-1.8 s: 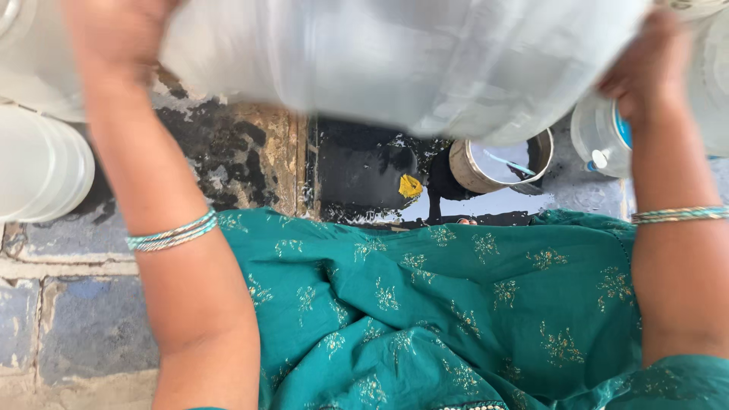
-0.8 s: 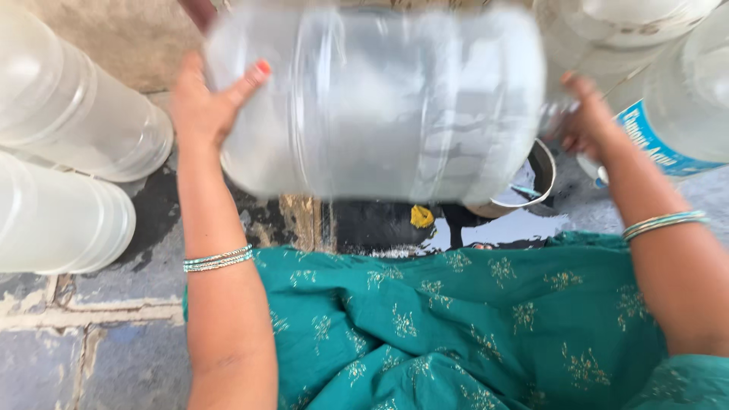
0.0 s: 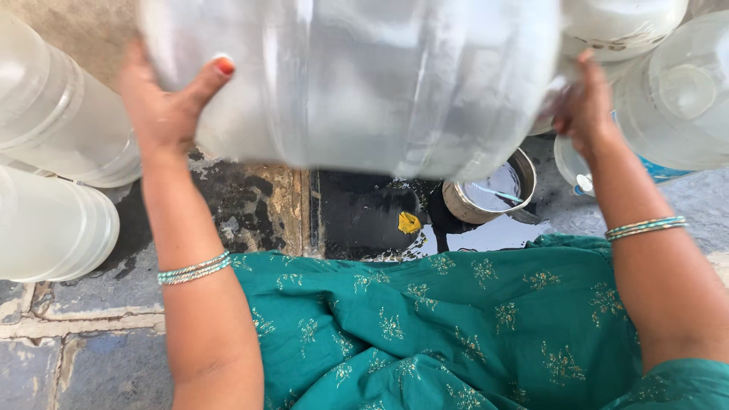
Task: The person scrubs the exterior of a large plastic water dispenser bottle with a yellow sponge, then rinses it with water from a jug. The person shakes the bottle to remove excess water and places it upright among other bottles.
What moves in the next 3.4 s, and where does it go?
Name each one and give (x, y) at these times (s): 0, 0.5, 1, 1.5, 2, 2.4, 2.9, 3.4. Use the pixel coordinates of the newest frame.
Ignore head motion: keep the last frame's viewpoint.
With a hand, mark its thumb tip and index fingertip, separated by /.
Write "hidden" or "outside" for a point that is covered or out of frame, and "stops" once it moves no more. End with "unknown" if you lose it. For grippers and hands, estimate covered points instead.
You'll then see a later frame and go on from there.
large clear plastic water bottle: (353, 74) (344, 67) (328, 119) (379, 59) (336, 98) (339, 66) (332, 147) (335, 54)
left hand: (227, 78)/(168, 35) (179, 78)/(117, 27) (215, 76)/(181, 73) (92, 78)/(111, 80) (225, 57)/(185, 34) (199, 51)/outside (225, 87)/(178, 94) (186, 79)/outside
right hand: (587, 55)/(556, 98) (617, 37)/(591, 53) (521, 95)/(518, 139) (658, 19)/(604, 36) (542, 94)/(525, 133) (586, 42)/(551, 66) (514, 131)/(514, 140) (610, 24)/(567, 44)

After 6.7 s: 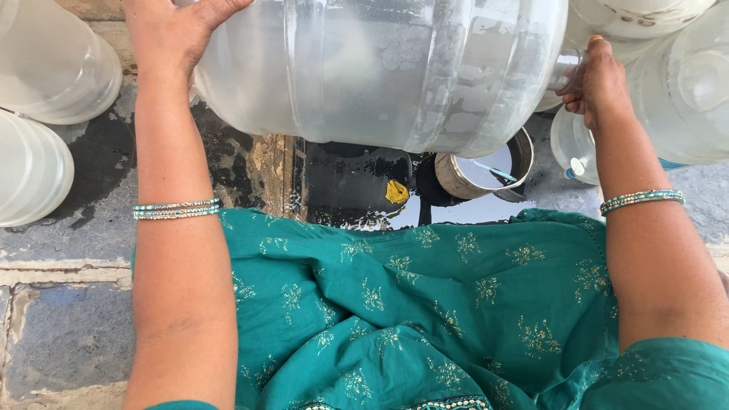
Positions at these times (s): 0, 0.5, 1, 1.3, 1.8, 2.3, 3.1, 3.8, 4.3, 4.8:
large clear plastic water bottle: (382, 57) (387, 38) (406, 49) (409, 52) (403, 59) (393, 51) (383, 50) stops
right hand: (599, 40)/(568, 71) (642, 4)/(612, 32) (630, 28)/(608, 46) (607, 55)/(587, 72) (583, 76)/(569, 92) (592, 59)/(574, 81) (575, 61)/(558, 93) (570, 70)/(557, 98) (570, 68)/(556, 100) (556, 77)/(566, 86)

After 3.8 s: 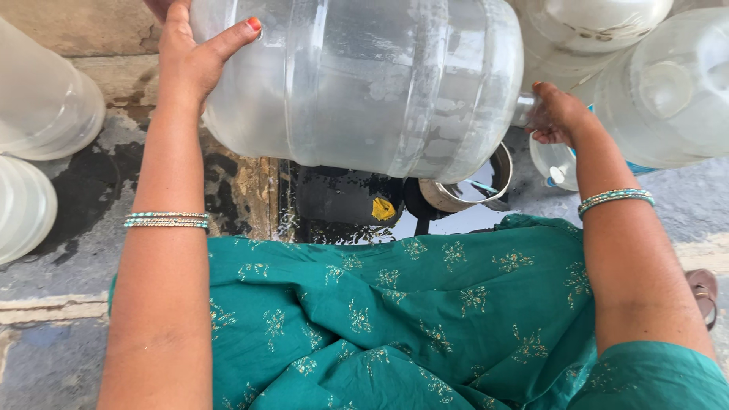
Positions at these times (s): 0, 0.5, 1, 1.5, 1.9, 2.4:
left hand: (254, 33)/outside (255, 29)/outside (255, 26)/outside (241, 25)/outside stops
right hand: (536, 84)/(528, 110) (537, 82)/(527, 112) (523, 91)/(535, 98) (566, 60)/(545, 86) (534, 74)/(533, 96) (514, 132)/(543, 94)

